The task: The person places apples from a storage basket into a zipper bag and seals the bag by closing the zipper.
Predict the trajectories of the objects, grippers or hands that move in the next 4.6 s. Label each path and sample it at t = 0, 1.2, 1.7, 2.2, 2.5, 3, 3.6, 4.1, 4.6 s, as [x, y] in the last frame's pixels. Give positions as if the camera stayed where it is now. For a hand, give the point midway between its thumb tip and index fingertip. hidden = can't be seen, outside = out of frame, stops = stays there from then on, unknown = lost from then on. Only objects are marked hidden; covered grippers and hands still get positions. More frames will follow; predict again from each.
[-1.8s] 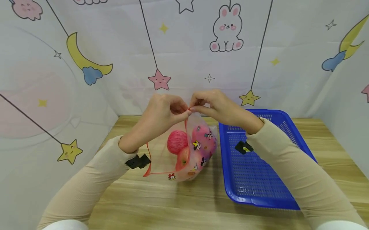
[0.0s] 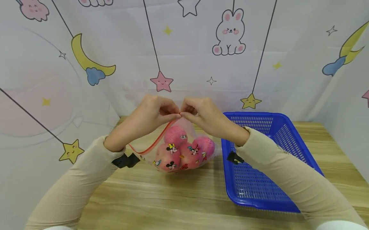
left hand: [176, 117] [174, 119] [176, 120] [175, 120] [175, 121] [174, 122] [172, 123] stops

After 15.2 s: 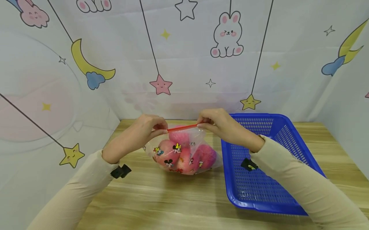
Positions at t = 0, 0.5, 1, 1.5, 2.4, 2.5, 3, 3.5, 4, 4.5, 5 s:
left hand: [164, 132] [164, 133] [162, 133] [161, 133] [160, 133] [160, 133] [159, 133] [158, 133] stops

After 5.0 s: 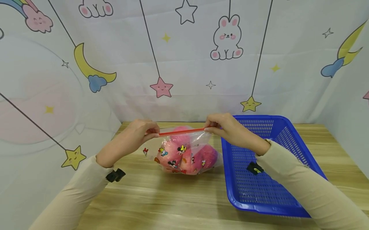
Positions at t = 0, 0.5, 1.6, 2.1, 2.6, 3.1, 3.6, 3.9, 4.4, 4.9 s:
left hand: [156, 136] [155, 136] [152, 136] [151, 136] [150, 136] [149, 136] stops

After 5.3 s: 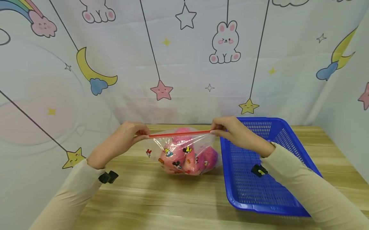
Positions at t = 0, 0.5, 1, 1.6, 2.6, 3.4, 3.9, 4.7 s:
clear cartoon zipper bag of apples: [184, 151] [185, 151] [185, 151] [185, 152] [187, 150] [184, 139] [186, 133] [185, 143]
left hand: [147, 137] [145, 137] [143, 137] [141, 137] [145, 133] [145, 119] [152, 114] [148, 134]
right hand: [208, 133] [208, 133] [210, 132] [211, 132] [214, 123] [212, 111] [213, 110] [215, 132]

